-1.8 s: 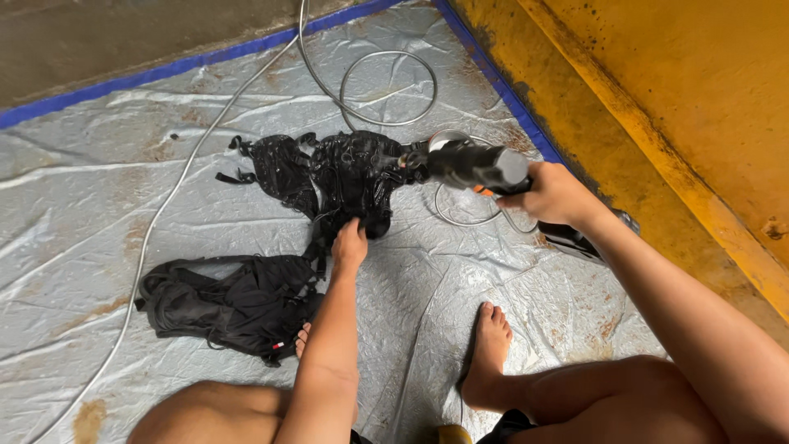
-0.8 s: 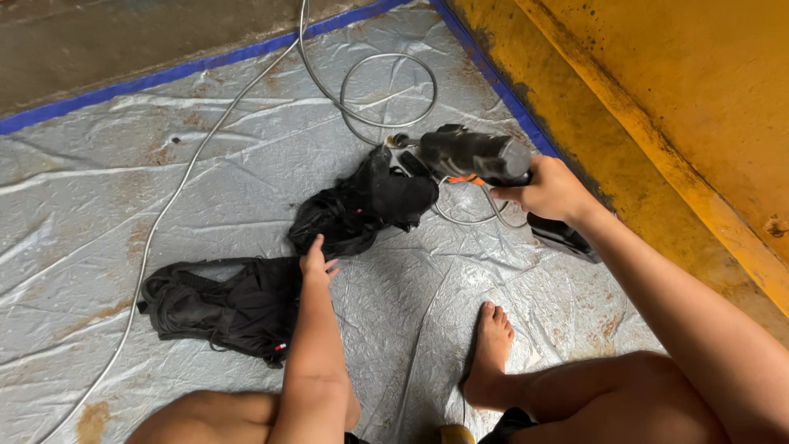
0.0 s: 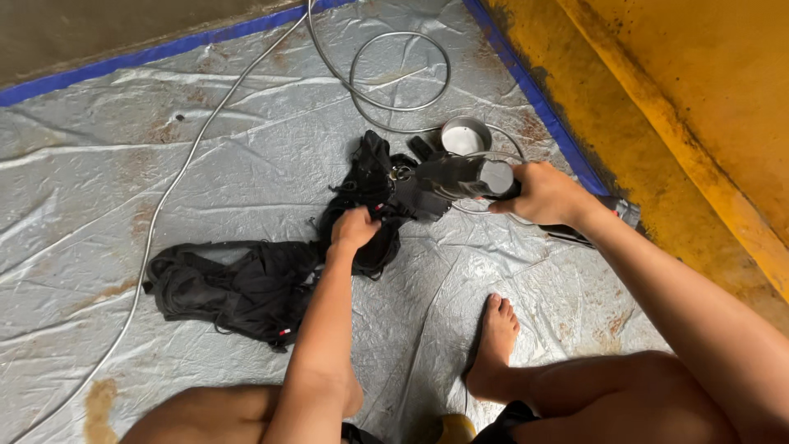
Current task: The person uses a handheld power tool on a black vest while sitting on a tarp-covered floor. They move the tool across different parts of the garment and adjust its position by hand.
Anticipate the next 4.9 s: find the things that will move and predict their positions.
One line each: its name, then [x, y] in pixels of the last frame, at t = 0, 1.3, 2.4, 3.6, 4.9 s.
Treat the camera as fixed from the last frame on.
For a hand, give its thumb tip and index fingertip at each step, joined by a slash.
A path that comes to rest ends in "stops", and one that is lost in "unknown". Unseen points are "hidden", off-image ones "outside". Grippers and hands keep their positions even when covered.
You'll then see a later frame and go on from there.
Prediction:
black cordless pressure washer gun: [475, 178] [480, 176] [468, 179] [466, 209] [473, 178]
wet black mesh vest: [374, 203] [368, 200] [355, 200] [349, 196] [347, 198]
left hand: [382, 223]/[372, 226] [407, 218]/[399, 210] [329, 219]/[316, 199] [353, 264]/[342, 245] [360, 269]/[358, 256]
right hand: [486, 211]/[503, 196] [492, 206]/[514, 197] [479, 206]/[498, 196] [492, 235]/[504, 218] [495, 211]/[508, 197]

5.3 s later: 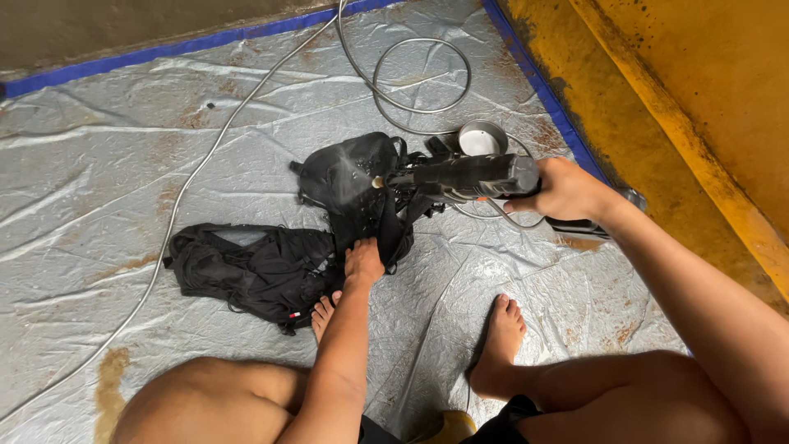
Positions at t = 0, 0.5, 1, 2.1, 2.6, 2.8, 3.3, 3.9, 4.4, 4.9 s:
black cordless pressure washer gun: [488, 176] [485, 164] [474, 181] [436, 189] [449, 193] [464, 192] [475, 208] [466, 188] [451, 170] [473, 164]
wet black mesh vest: [361, 194] [364, 198] [354, 202] [350, 202] stops
left hand: [379, 261]/[373, 242] [345, 205]/[346, 211] [330, 237]/[309, 241] [343, 254]/[325, 234] [361, 263]/[338, 233] [366, 264]/[346, 231] [357, 275]/[310, 243] [363, 277]/[342, 238] [363, 277]/[343, 239] [384, 253]/[367, 229]
right hand: [505, 210]/[513, 193] [503, 199]/[514, 194] [499, 211]/[508, 203] [462, 216]/[465, 198] [471, 218]/[477, 201] [493, 218]/[496, 202] [502, 230]/[510, 219] [492, 216]/[493, 200] [472, 201]/[475, 183] [487, 195]/[505, 178]

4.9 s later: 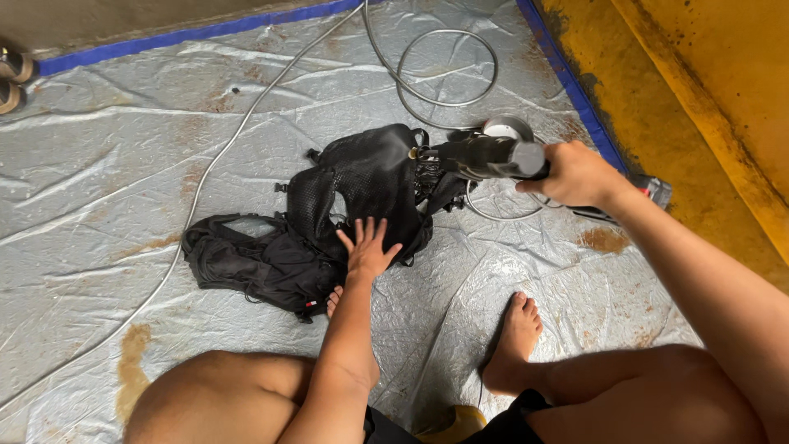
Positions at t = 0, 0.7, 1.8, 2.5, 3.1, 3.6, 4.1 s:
black cordless pressure washer gun: [499, 158] [543, 181] [568, 189] [563, 208] [563, 191] [564, 197] [570, 202]
left hand: [400, 245]/[383, 220] [432, 266]/[425, 241] [430, 238]/[424, 226] [432, 278]/[430, 242] [428, 252]/[431, 235] [419, 261]/[419, 255] [426, 256]/[426, 243]
right hand: [512, 191]/[531, 175] [556, 213]/[575, 206] [594, 227]/[604, 215] [590, 241]/[594, 233] [587, 226]/[603, 210] [580, 228]/[596, 211] [586, 238]/[610, 232]

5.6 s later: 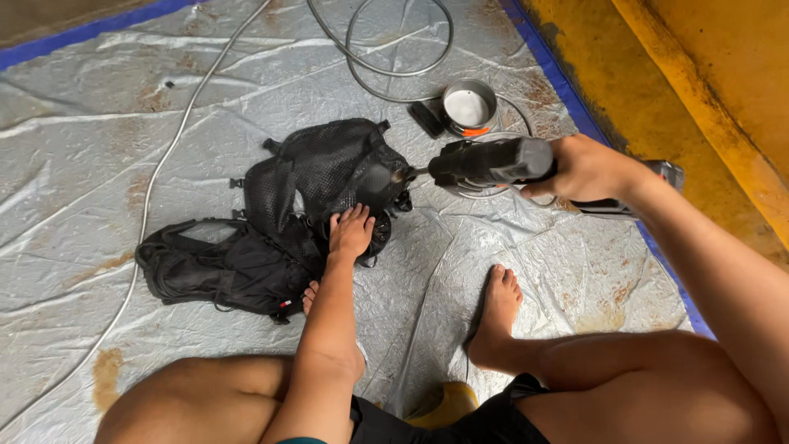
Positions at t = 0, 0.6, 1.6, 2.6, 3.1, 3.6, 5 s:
black cordless pressure washer gun: [501, 162] [496, 165] [484, 170] [485, 177] [489, 146] [487, 157] [469, 172]
left hand: [374, 215]/[367, 206] [370, 218]/[359, 212] [367, 193]/[366, 196] [387, 228]/[373, 197] [387, 230]/[375, 202] [386, 238]/[361, 209] [357, 260]/[336, 218]
right hand: [518, 198]/[533, 184] [519, 197]/[524, 178] [497, 197]/[508, 181] [508, 202]/[517, 187] [502, 180]/[517, 163] [510, 187]/[521, 172] [492, 195]/[503, 180]

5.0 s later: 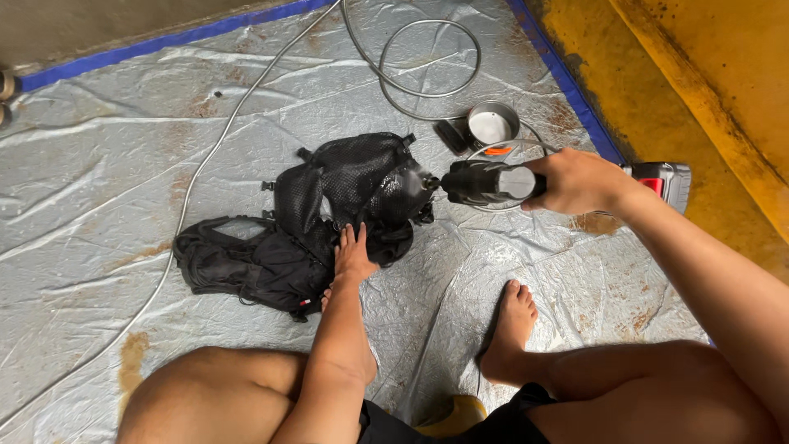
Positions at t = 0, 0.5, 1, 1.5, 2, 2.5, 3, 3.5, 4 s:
black cordless pressure washer gun: [498, 184] [509, 184] [507, 196] [503, 168] [567, 99] [559, 116] [510, 176] [503, 195] [502, 169]
wet black mesh vest: [351, 197] [351, 197] [351, 197] [352, 194] [377, 163] [379, 146] [384, 172] stops
left hand: [379, 266]/[362, 224] [390, 271]/[368, 220] [389, 269]/[381, 232] [382, 243]/[378, 228] [384, 129]/[372, 125] [350, 158]/[365, 147] [377, 230]/[368, 209] [386, 243]/[369, 215] [388, 246]/[376, 220]
right hand: [519, 206]/[530, 194] [539, 212]/[549, 190] [539, 226]/[549, 218] [525, 202]/[537, 194] [566, 144]/[574, 140] [558, 159]/[579, 165] [531, 208]/[543, 195] [525, 219]/[529, 210] [520, 203]/[530, 186]

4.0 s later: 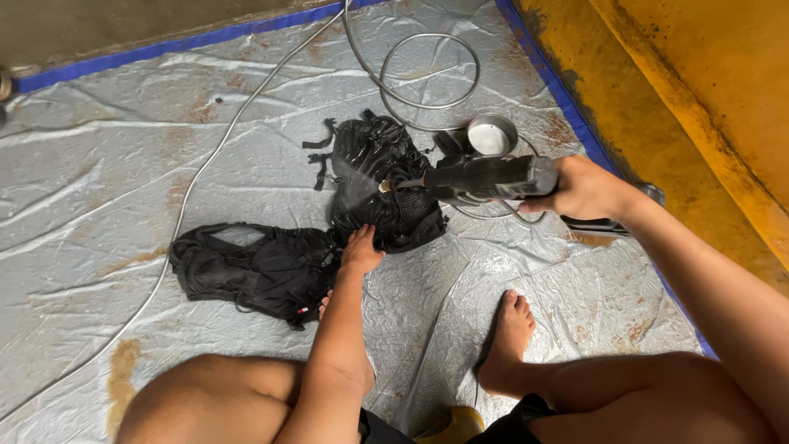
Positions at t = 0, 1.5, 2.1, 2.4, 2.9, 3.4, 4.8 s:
black cordless pressure washer gun: [501, 178] [516, 207] [551, 221] [567, 206] [557, 207] stops
wet black mesh vest: [382, 183] [382, 183] [387, 182] [396, 176] [388, 174] [385, 188] [389, 214]
left hand: [385, 253]/[372, 226] [421, 234]/[423, 202] [426, 229]/[439, 207] [394, 214]/[410, 198] [397, 214]/[399, 179] [381, 242]/[385, 223] [407, 156]/[400, 165]
right hand: [519, 211]/[528, 195] [507, 218]/[510, 226] [548, 219]/[543, 229] [528, 214]/[550, 210] [431, 228]/[427, 204] [384, 245]/[391, 238] [409, 170]/[421, 171]

